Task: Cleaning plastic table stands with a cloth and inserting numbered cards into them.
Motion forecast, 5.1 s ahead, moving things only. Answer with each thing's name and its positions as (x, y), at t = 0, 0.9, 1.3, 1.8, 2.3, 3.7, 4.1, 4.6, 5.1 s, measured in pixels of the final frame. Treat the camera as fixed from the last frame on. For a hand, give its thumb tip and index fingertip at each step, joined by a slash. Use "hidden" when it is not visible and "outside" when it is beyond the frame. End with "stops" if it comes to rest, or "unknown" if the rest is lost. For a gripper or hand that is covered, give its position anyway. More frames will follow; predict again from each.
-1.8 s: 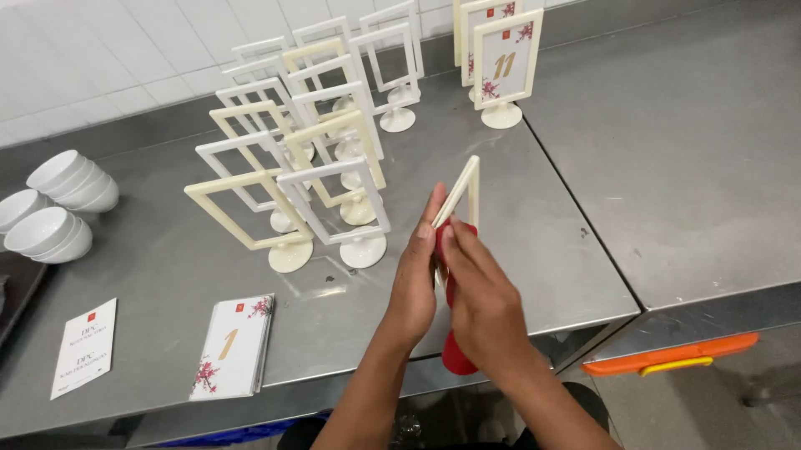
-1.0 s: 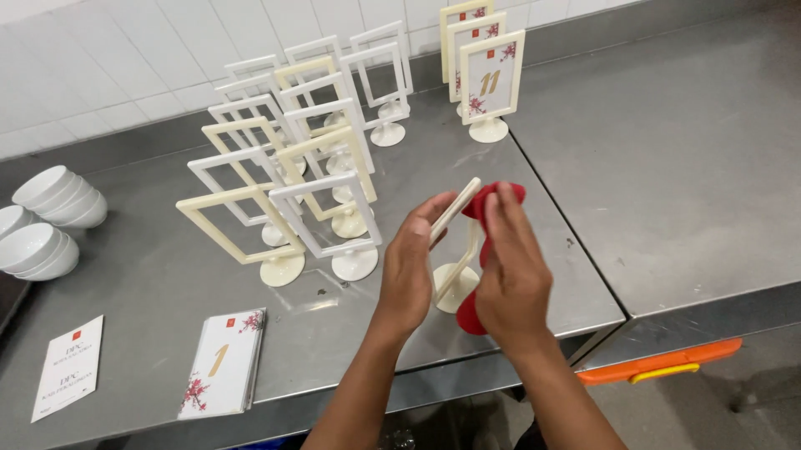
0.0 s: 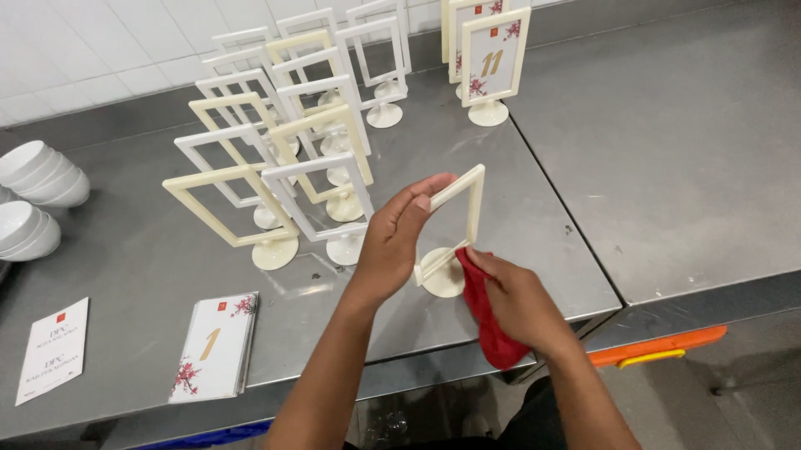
cream plastic frame stand: (452, 226) (447, 228) (434, 234) (431, 233) (428, 227) (435, 224) stops
red cloth: (488, 312) (469, 332) (464, 333) (452, 256) (440, 264) (480, 291) (492, 333) (503, 286) (506, 267)
left hand: (424, 194)/(446, 172) (421, 164)/(442, 162) (438, 193)/(444, 154) (431, 195)/(434, 152) (398, 183)/(443, 154) (429, 214)/(437, 143) (430, 216)/(434, 147) (431, 211)/(433, 145) (435, 206)/(436, 143)
right hand: (486, 282)/(463, 246) (482, 307)/(479, 264) (476, 299)/(472, 259) (459, 198)/(454, 153) (449, 250)/(438, 202) (473, 244)/(463, 210) (463, 320)/(436, 281) (455, 274)/(438, 235) (469, 238)/(452, 220)

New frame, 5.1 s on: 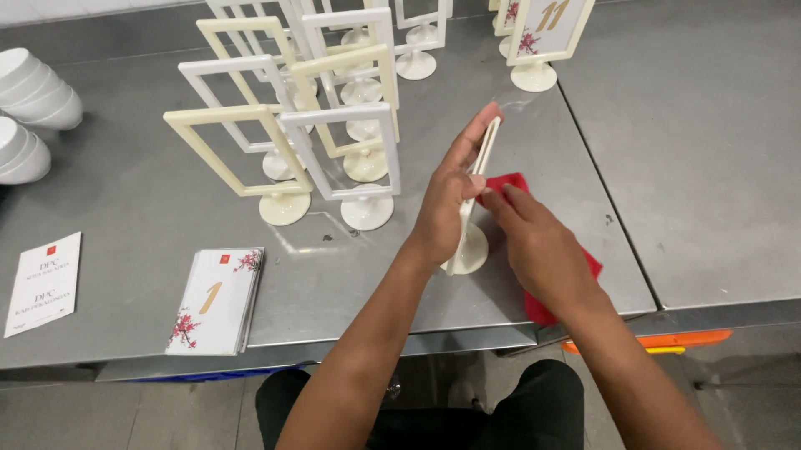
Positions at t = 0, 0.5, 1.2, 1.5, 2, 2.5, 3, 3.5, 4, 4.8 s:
red cloth: (541, 256) (517, 247) (576, 243) (571, 245) (539, 283) (554, 274) (549, 276) (559, 241) (598, 246) (612, 244)
left hand: (478, 182)/(487, 105) (486, 181)/(494, 105) (484, 178)/(490, 104) (483, 177)/(489, 102) (484, 179)/(488, 100) (479, 181)/(486, 103) (485, 176)/(488, 101) (489, 289)/(433, 207) (454, 246)/(466, 225) (447, 244)/(461, 227)
right hand: (503, 218)/(486, 196) (517, 224)/(501, 207) (498, 230)/(492, 234) (495, 233)/(494, 239) (475, 251)/(465, 236) (482, 244)/(466, 231) (515, 241)/(507, 229) (533, 207)/(526, 188) (521, 224)/(517, 208) (636, 218)/(629, 209)

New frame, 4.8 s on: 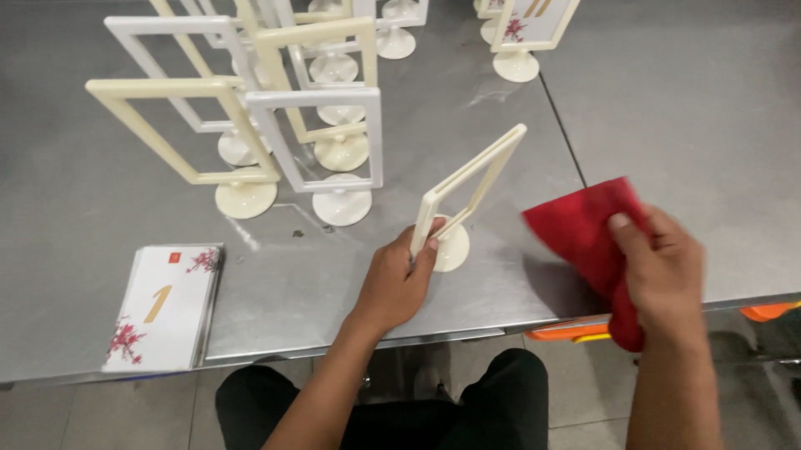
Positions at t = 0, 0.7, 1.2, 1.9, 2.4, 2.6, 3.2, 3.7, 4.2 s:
cream plastic frame stand: (464, 200) (467, 199) (467, 198) (464, 127) (464, 123) (462, 126) (462, 124) (464, 121) (463, 117)
red cloth: (593, 244) (534, 260) (537, 256) (523, 202) (515, 233) (525, 223) (529, 196) (543, 219) (522, 227)
left hand: (431, 242)/(443, 223) (434, 237)/(439, 220) (442, 241)/(448, 218) (445, 167)/(448, 156) (442, 168)/(451, 158) (441, 168)/(450, 158) (442, 162)/(446, 152) stops
right hand: (619, 219)/(611, 209) (465, 255)/(451, 237) (460, 240)/(450, 224) (460, 181)/(444, 181) (444, 219)/(427, 212) (463, 217)/(436, 202) (465, 179)/(448, 181) (509, 176)/(490, 162) (458, 216)/(437, 211)

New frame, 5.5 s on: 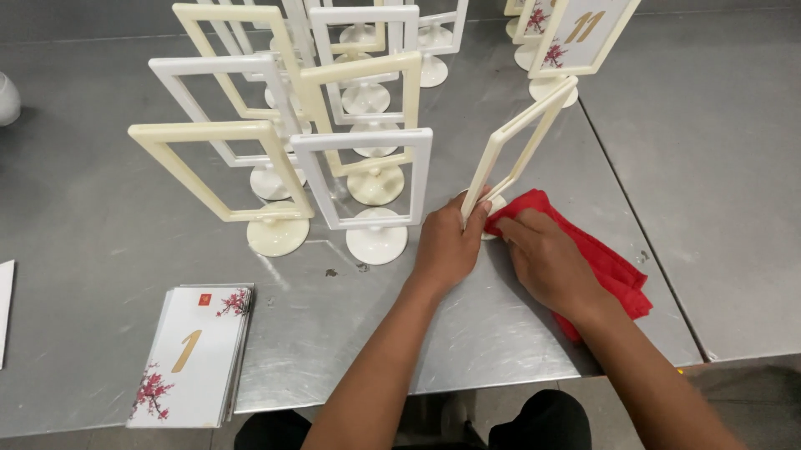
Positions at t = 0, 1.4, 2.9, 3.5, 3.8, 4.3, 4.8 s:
red cloth: (586, 262) (577, 255) (591, 247) (607, 272) (581, 261) (571, 268) (567, 269)
right hand: (511, 241)/(497, 235) (487, 235)/(488, 238) (507, 209)/(496, 211) (538, 215)/(527, 199) (500, 228)/(491, 226) (494, 229)/(491, 227) (526, 192)/(523, 183)

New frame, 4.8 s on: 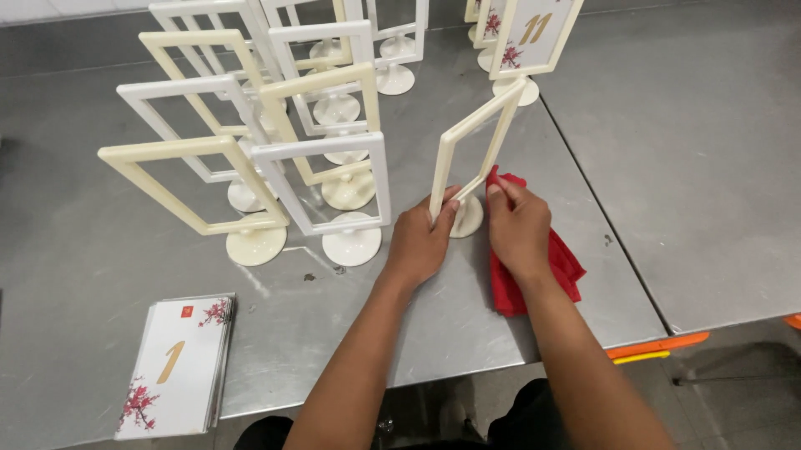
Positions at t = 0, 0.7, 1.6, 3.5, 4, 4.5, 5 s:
red cloth: (536, 260) (532, 286) (487, 272) (604, 280) (421, 379) (444, 338) (434, 348)
left hand: (456, 202)/(457, 190) (462, 209)/(451, 183) (449, 229)/(453, 197) (343, 411)/(333, 318) (387, 304)/(432, 270) (388, 320)/(421, 285) (380, 329)/(420, 293)
right hand: (490, 190)/(488, 181) (484, 230)/(481, 220) (448, 220)/(465, 228) (654, 194)/(640, 183) (399, 433)/(389, 367) (400, 365)/(395, 306) (401, 346)/(396, 288)

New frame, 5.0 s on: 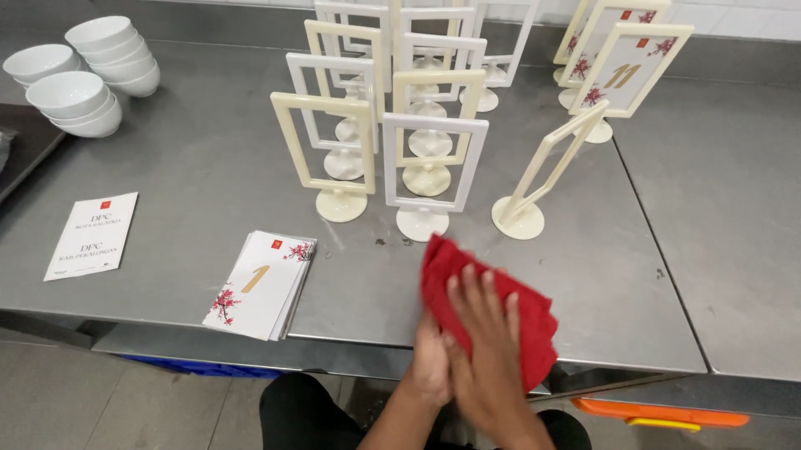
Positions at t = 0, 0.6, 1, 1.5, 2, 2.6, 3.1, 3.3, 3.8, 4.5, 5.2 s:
red cloth: (488, 310) (474, 324) (512, 295) (473, 325) (491, 306) (472, 295) (484, 288) (475, 275) (476, 273) (615, 306) (555, 297)
left hand: (438, 290)/(479, 269) (428, 295)/(469, 266) (443, 283)/(488, 273) (437, 265)/(473, 240) (425, 268)/(484, 250) (435, 268)/(485, 251) (450, 277)/(481, 262) (438, 277)/(477, 258) (431, 267)/(474, 245) (550, 261)/(539, 243) (528, 240)/(571, 231)
right hand: (461, 300)/(463, 254) (435, 353)/(430, 302) (499, 292)/(505, 255) (440, 355)/(436, 302) (449, 317)/(452, 272) (450, 313)/(440, 269) (451, 305)/(450, 260) (460, 282)/(457, 245) (485, 278)/(487, 236) (655, 310)/(611, 280) (529, 336)/(530, 268)

